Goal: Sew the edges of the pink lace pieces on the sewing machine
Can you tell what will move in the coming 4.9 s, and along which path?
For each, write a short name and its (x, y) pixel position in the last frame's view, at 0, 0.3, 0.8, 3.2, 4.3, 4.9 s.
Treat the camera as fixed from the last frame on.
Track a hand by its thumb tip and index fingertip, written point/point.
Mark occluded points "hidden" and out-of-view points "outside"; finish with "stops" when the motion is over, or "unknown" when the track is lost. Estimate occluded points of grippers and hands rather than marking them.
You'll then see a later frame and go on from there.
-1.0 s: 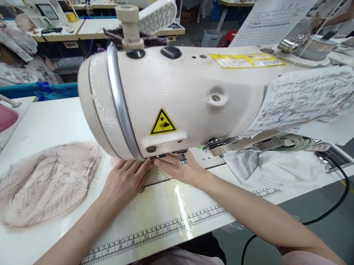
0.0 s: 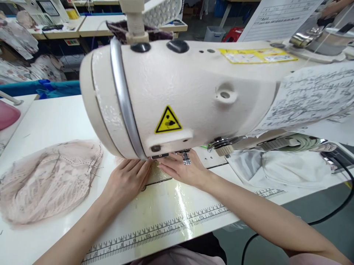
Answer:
pink lace piece: (51, 181) (51, 181) (51, 181) hidden (153, 189) (155, 189)
right hand: (161, 167)/(155, 155) (158, 168)/(152, 156) (156, 166)/(153, 153) (165, 154)/(169, 158) (169, 157)/(158, 152) (169, 155)/(163, 155)

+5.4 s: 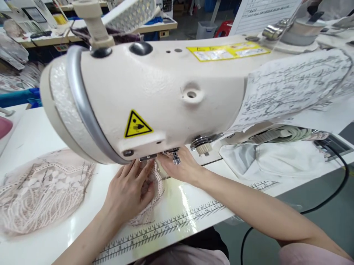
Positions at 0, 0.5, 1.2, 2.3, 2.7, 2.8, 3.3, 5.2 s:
pink lace piece: (149, 191) (141, 180) (142, 175) (149, 175) (149, 175) (150, 175) (150, 175) (149, 173)
left hand: (151, 180)/(153, 159) (149, 217)/(152, 212) (136, 199)/(134, 190) (141, 184)/(150, 175) (143, 183)/(150, 173) (145, 183)/(150, 172) (146, 181)/(151, 168) (140, 174)/(148, 159)
right hand: (163, 154)/(158, 156) (167, 164)/(161, 173) (161, 181)/(167, 182) unknown

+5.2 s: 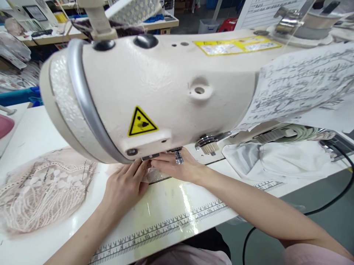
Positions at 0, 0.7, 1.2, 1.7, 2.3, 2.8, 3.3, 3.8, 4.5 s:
left hand: (142, 173)/(149, 159) (147, 175)/(154, 162) (142, 173)/(147, 168) (144, 175)/(148, 161) (144, 173)/(148, 159) (144, 172)/(151, 158) (146, 172)/(152, 158) (142, 171)/(146, 168) (140, 172)/(149, 160)

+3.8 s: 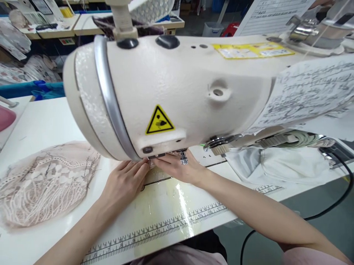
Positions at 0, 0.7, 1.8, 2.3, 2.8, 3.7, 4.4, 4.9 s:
pink lace piece: (152, 168) (149, 168) (150, 166) (154, 165) (153, 164) (147, 163) (147, 163) (141, 160)
left hand: (145, 170)/(149, 167) (143, 170)/(152, 159) (146, 171)/(152, 157) (148, 171)/(154, 156) (149, 173)/(153, 162) (146, 170)/(148, 158) (146, 169)/(149, 157) (145, 164)/(146, 158)
right hand: (165, 157)/(156, 159) (157, 166)/(152, 170) (168, 159)/(159, 163) unknown

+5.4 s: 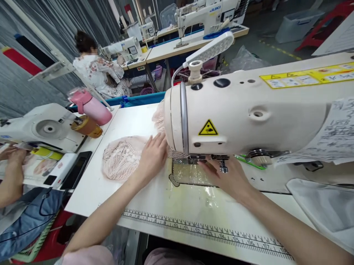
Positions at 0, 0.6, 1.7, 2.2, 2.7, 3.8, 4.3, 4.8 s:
pink lace piece: (125, 157) (166, 181) (182, 181) (182, 181) (183, 180) (184, 167) (186, 169) (183, 171)
left hand: (164, 148)/(169, 139) (168, 195)/(178, 189) (187, 171)/(193, 158) (184, 168)/(193, 157) (186, 168)/(193, 157) (179, 171)/(183, 168) (179, 166)/(185, 169) (169, 169)/(190, 159)
right hand: (203, 165)/(199, 158) (200, 161)/(199, 159) (207, 163)/(200, 166) (202, 162)/(199, 165) (205, 162)/(198, 163) unknown

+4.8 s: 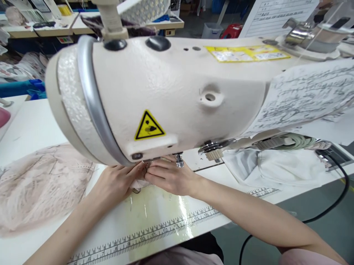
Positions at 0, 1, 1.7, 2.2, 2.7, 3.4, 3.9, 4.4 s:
pink lace piece: (141, 177) (144, 176) (147, 174) (148, 174) (142, 175) (145, 173) (147, 169) (151, 170)
left hand: (125, 179)/(147, 159) (132, 176)/(146, 157) (138, 174)/(150, 158) (140, 178)/(153, 164) (137, 175)/(149, 160) (142, 175)/(145, 160) (144, 173)/(147, 158) (144, 175)/(151, 163)
right hand: (154, 171)/(148, 177) (163, 162)/(155, 169) (158, 161)/(156, 164) (162, 159)/(155, 162) (153, 166)/(149, 170) (159, 161)/(154, 164) (163, 157)/(155, 160) (166, 158)/(155, 159)

